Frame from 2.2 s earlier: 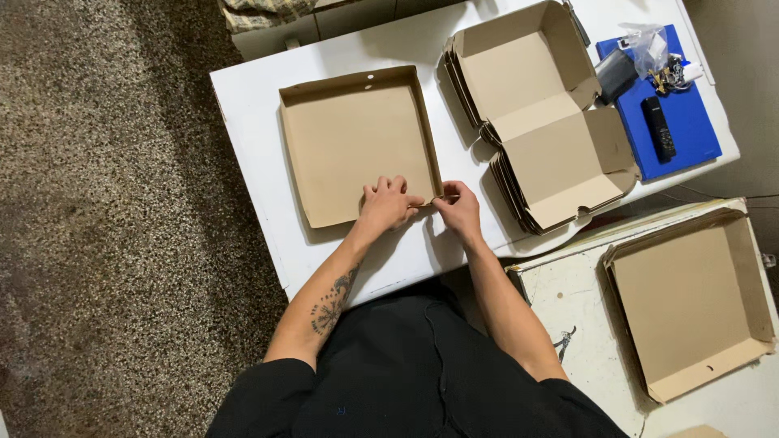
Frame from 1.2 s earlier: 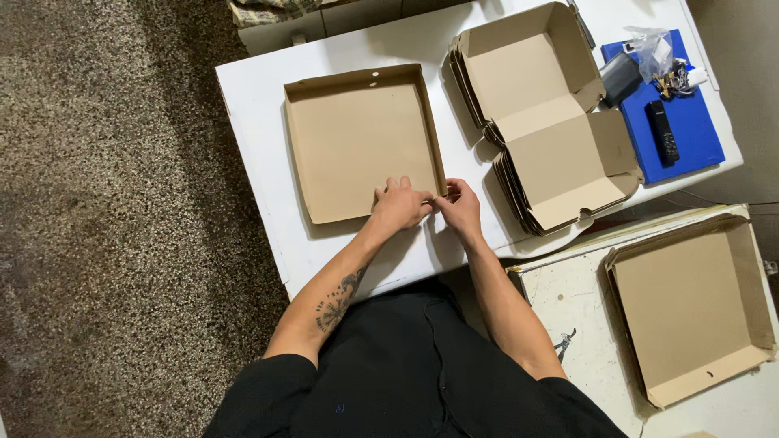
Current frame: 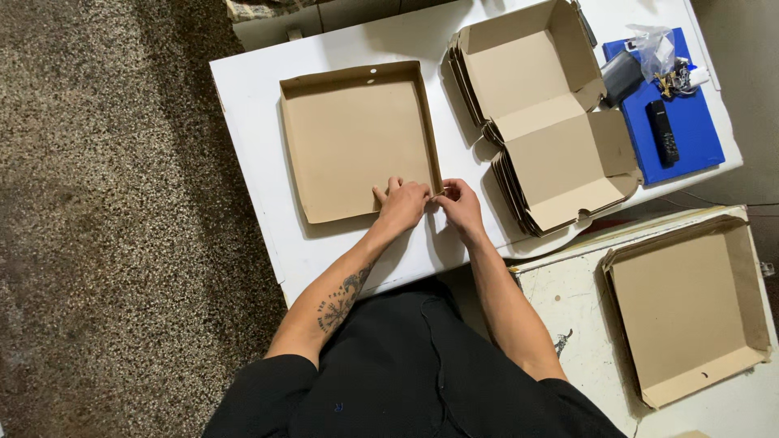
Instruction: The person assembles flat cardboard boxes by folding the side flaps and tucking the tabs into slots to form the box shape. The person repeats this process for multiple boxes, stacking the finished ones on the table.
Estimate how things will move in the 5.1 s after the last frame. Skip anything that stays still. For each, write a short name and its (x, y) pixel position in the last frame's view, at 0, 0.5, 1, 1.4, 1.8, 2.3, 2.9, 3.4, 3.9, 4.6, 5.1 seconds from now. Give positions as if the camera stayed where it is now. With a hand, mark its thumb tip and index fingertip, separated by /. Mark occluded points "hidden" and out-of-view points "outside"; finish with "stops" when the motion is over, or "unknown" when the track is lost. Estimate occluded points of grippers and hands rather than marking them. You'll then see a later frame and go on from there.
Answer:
brown cardboard pizza box tray: (359, 142) (359, 142) (361, 142) (362, 142) (364, 142) (357, 167) (336, 173) stops
left hand: (425, 200)/(428, 199) (420, 203)/(429, 200) (418, 206)/(430, 199) (422, 202)/(428, 202) (423, 205)/(429, 207) (380, 235)/(360, 233) (397, 237)/(403, 226) (404, 227)/(404, 225) stops
right hand: (434, 201)/(439, 185) (436, 203)/(438, 184) (439, 199)/(439, 187) (441, 199)/(440, 187) (452, 195)/(445, 186) (452, 192)/(458, 182) (417, 223)/(425, 211) (414, 223)/(424, 211) (417, 226)/(421, 210) (413, 226)/(419, 208) (424, 223)/(421, 208)

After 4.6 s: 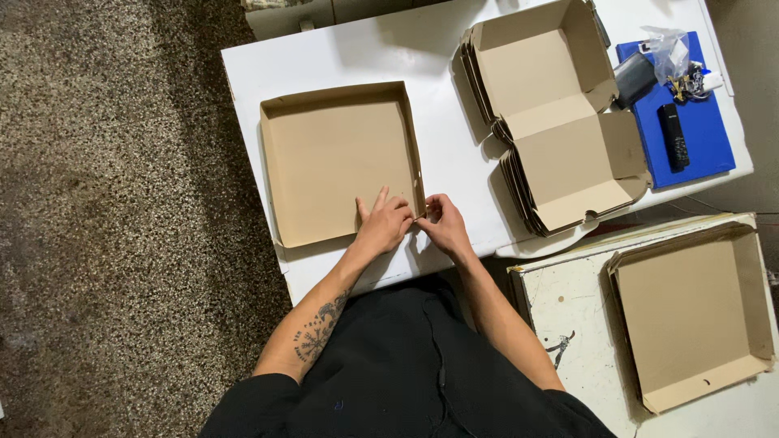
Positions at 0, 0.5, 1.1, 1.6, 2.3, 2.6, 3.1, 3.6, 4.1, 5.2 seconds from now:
brown cardboard pizza box tray: (342, 164) (344, 164) (339, 178) (347, 161) (345, 163) (346, 162) (347, 161) (349, 170) (353, 155) (356, 154)
left hand: (410, 221)/(410, 222) (410, 222)/(410, 222) (408, 244)/(395, 213) (362, 236)/(370, 222) (416, 220)/(417, 216) (416, 220)/(415, 218) (415, 221)/(415, 220) (393, 256)/(374, 248) (377, 235)/(394, 209) (417, 223)/(421, 218)
right hand: (418, 221)/(425, 203) (428, 219)/(427, 204) (441, 206)/(446, 175) (444, 212)/(444, 189) (426, 216)/(436, 203) (424, 217)/(439, 199) (431, 218)/(436, 197) (456, 203)/(464, 177) (440, 213)/(443, 199) (422, 215)/(450, 192)

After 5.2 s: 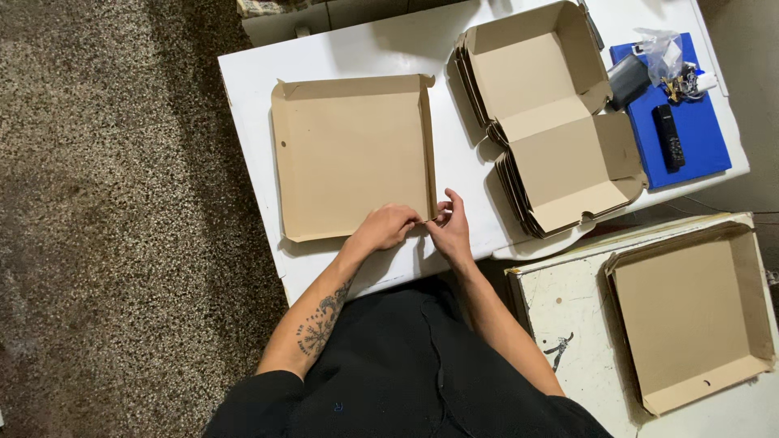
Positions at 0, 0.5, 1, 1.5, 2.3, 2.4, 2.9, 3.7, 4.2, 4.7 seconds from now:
brown cardboard pizza box tray: (353, 158) (354, 157) (355, 159) (355, 158) (342, 169) (341, 169) (340, 190) (559, 188) (703, 322) (706, 318)
left hand: (414, 227)/(418, 221) (412, 227)/(418, 222) (423, 228)/(420, 224) (419, 226)/(418, 225) (384, 267)/(381, 251) (377, 266)/(376, 256) (318, 267)/(302, 264) (446, 218)/(459, 181) (622, 265)/(637, 260) (642, 272)/(670, 254)
right hand: (419, 218)/(447, 195) (428, 224)/(451, 190) (428, 228)/(450, 191) (436, 224)/(450, 191) (431, 200)/(430, 180) (417, 209)/(424, 192) (433, 194)/(447, 166) (613, 313)/(616, 305) (687, 422)/(695, 420) (694, 408)/(711, 414)

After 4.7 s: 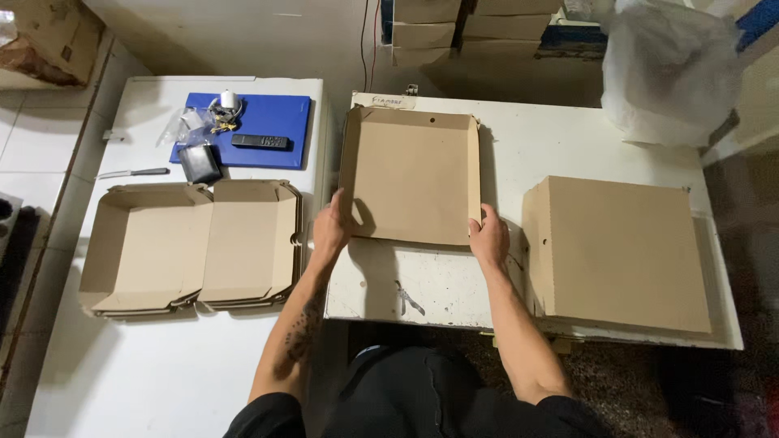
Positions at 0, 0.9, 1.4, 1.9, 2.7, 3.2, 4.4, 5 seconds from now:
brown cardboard pizza box lid: (623, 253) (623, 253) (614, 249) (625, 248) (630, 238) (551, 225) (179, 432) (75, 437)
left hand: (351, 220)/(343, 193) (506, 267)/(495, 268) (566, 251)/(543, 252) (579, 255)/(557, 254) (585, 250)/(562, 248) (502, 270)/(486, 262) outside outside
right hand: (470, 222)/(481, 208) (645, 303)/(652, 297) (722, 300)/(708, 308) (740, 293)/(723, 295) (740, 288)/(726, 286) (664, 255)/(655, 256) (226, 381)/(227, 371) (121, 369)/(126, 362)

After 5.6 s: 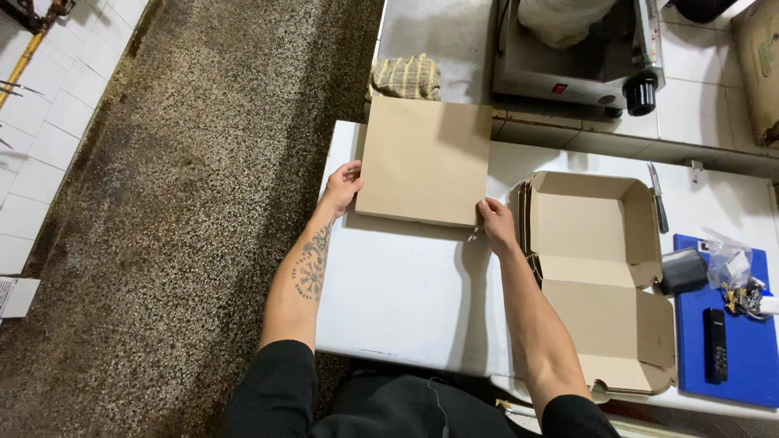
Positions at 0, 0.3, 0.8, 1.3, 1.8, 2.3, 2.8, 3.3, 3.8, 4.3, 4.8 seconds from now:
brown cardboard pizza box lid: (425, 161) (426, 156) (424, 191) (415, 294) (404, 288) (409, 287) (405, 284) (407, 284) (408, 287) (405, 289) (410, 303)
left hand: (365, 182)/(360, 161) (364, 182)/(358, 160) (352, 221)/(350, 194) (343, 300)/(340, 260) (343, 300)/(348, 279) (365, 303)/(375, 294) (442, 360)/(445, 335) (448, 365)/(446, 335) (449, 365)/(445, 335) (443, 365)/(446, 327) (425, 349)/(429, 306)
right hand: (480, 199)/(479, 197) (482, 201)/(482, 195) (491, 230)/(492, 216) (516, 299)/(501, 287) (473, 321)/(481, 299) (473, 375)/(480, 339) (471, 353)/(469, 344) (475, 351)/(475, 337) (475, 351)/(474, 334) (480, 337)/(483, 319) (485, 246)/(485, 243)

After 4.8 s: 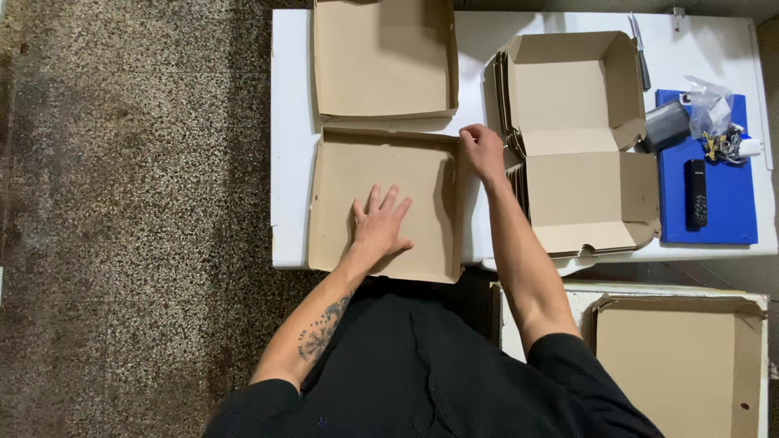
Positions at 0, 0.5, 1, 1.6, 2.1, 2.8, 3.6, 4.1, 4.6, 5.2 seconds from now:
left hand: (410, 245)/(409, 202) (410, 247)/(409, 202) (409, 245)/(409, 201) (409, 244)/(408, 201) (409, 245)/(408, 201) (408, 245)/(407, 201) (408, 246)/(407, 202) (408, 247)/(407, 203) (401, 208)/(398, 188) (318, 138)/(318, 130)
right hand: (461, 131)/(460, 129) (452, 136)/(453, 134) (447, 132)/(442, 133) (449, 133)/(447, 131) (449, 134)/(446, 134) (445, 141)/(450, 136) (445, 139)/(450, 137) (457, 148)/(457, 133) (426, 188)/(427, 179) (406, 197)/(413, 178)

